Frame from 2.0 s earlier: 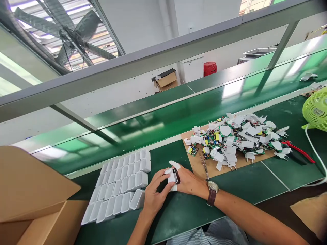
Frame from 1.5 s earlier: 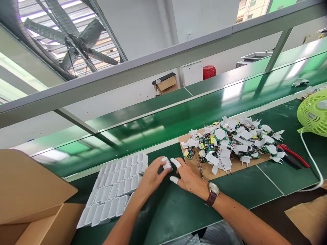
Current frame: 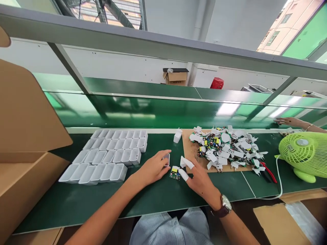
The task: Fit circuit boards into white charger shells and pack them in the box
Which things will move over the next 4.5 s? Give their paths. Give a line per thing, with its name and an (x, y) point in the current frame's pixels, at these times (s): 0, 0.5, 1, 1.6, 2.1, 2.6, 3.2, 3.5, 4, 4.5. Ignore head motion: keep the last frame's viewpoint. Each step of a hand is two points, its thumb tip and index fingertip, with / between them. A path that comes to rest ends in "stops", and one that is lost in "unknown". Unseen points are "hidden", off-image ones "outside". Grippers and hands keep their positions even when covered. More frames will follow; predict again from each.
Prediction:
white charger shell: (166, 159) (165, 158) (164, 155) (164, 150) (166, 151) (166, 151) (168, 152) stops
circuit board with white plug cap: (175, 173) (174, 173) (173, 149) (172, 151) (171, 151) (171, 152) (171, 153) (170, 154) (163, 151) (163, 153)
left hand: (168, 167)/(167, 169) (167, 167)/(168, 151) (166, 163)/(164, 144) (166, 158)/(163, 141) (165, 160)/(164, 141) (167, 160)/(164, 141) (168, 160)/(166, 142) (167, 160)/(168, 149) (163, 155)/(159, 139) (168, 161)/(155, 139)
right hand: (184, 171)/(179, 159) (181, 180)/(171, 167) (180, 156)/(175, 143) (178, 158)/(171, 145) (178, 159)/(172, 145) (177, 158)/(171, 144) (175, 160)/(170, 146) (178, 153)/(173, 145) (171, 160)/(167, 152) (172, 160)/(166, 154)

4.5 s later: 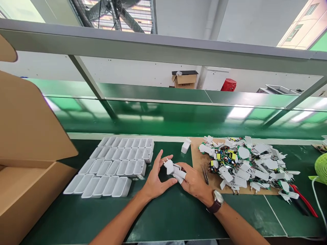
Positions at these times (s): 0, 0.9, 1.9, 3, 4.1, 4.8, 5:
white charger shell: (175, 170) (175, 172) (174, 170) (177, 148) (183, 146) stops
circuit board with white plug cap: (170, 167) (170, 169) (178, 163) hidden hidden hidden hidden
white charger shell: hidden hidden hidden hidden hidden (169, 177) (175, 169)
left hand: (175, 178)/(162, 150) (170, 170)/(166, 164) (176, 176)/(174, 161) (181, 150)/(179, 147) (151, 141)/(144, 124) (169, 184)/(167, 186) (177, 176)/(175, 177)
right hand: (180, 176)/(172, 169) (177, 178)/(173, 171) (178, 173)/(178, 167) (182, 177)/(182, 159) (179, 179)/(176, 175) (196, 172)/(191, 163) (233, 168)/(222, 153)

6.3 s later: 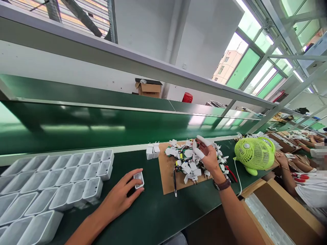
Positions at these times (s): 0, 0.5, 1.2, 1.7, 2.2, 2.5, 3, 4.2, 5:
white charger shell: (138, 180) (131, 176) (133, 175) (135, 176) (135, 174) (133, 177) (135, 180) (135, 177) (134, 177)
circuit board with white plug cap: (198, 148) (148, 174) (148, 168) (145, 170) (148, 166) (148, 166) (152, 162) (144, 173) (142, 172)
left hand: (141, 187)/(142, 184) (132, 181)/(136, 165) (139, 181)/(137, 162) (141, 179)/(139, 166) (138, 181)/(132, 161) (139, 183)/(136, 162) (142, 188)/(139, 170) (140, 179)/(140, 165) (140, 179)/(140, 164)
right hand: (193, 150)/(194, 137) (152, 187)/(147, 171) (155, 176)/(149, 159) (152, 177)/(149, 159) (155, 173)/(154, 159) (154, 175)/(154, 161) (158, 170)/(157, 156) (150, 181)/(146, 167) (149, 179)/(145, 166)

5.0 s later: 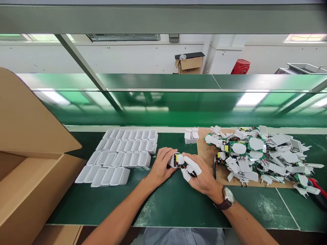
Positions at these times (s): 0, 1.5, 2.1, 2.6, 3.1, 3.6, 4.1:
white charger shell: (173, 161) (182, 161) (182, 160) (179, 162) (181, 163) (182, 163) (179, 163)
circuit board with white plug cap: (179, 160) (178, 156) (177, 156) (178, 152) (179, 155) (180, 158) hidden
left hand: (178, 163)/(178, 150) (178, 166)/(170, 145) (174, 160)/(174, 155) (180, 167)/(175, 151) (183, 174)/(174, 151) (182, 170)/(183, 163) (181, 170)/(182, 168)
right hand: (187, 168)/(182, 156) (185, 165)/(179, 160) (182, 166)/(178, 160) (182, 164)/(179, 157) (184, 160)/(176, 160) (181, 169)/(183, 157) (179, 174)/(179, 151)

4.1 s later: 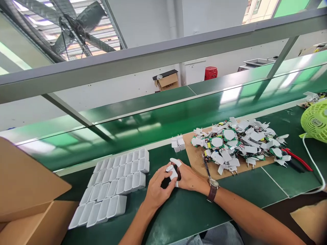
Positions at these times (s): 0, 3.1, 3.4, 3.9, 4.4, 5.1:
white charger shell: (173, 173) (171, 145) stops
circuit board with white plug cap: hidden (178, 176) (178, 177) (173, 163) (172, 165) (170, 168)
left hand: (173, 178)/(172, 175) (173, 178)/(164, 163) (170, 175)/(162, 159) (166, 175)/(162, 157) (168, 176)/(164, 158) (166, 178)/(165, 158)
right hand: (174, 183)/(169, 160) (187, 180)/(182, 171) (188, 182)/(177, 167) (182, 165)/(173, 154) (182, 170)/(172, 159) (180, 173)/(167, 162)

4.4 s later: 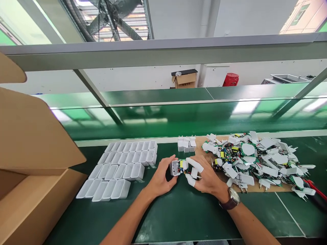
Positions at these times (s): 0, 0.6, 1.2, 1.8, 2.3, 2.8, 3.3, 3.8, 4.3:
circuit board with white plug cap: (183, 165) (180, 168) (180, 167) (180, 167) (179, 165) (177, 162) (175, 159) (170, 170) (169, 170)
left hand: (174, 175)/(175, 156) (172, 176)/(176, 156) (172, 175)/(177, 156) (173, 175)/(177, 157) (180, 174)/(181, 155) (175, 170)/(175, 150) (172, 167)/(170, 152) (174, 169)/(172, 167) (175, 170)/(172, 169)
right hand: (192, 173)/(185, 160) (189, 175)/(180, 162) (189, 174)/(180, 162) (187, 174)/(178, 160) unknown

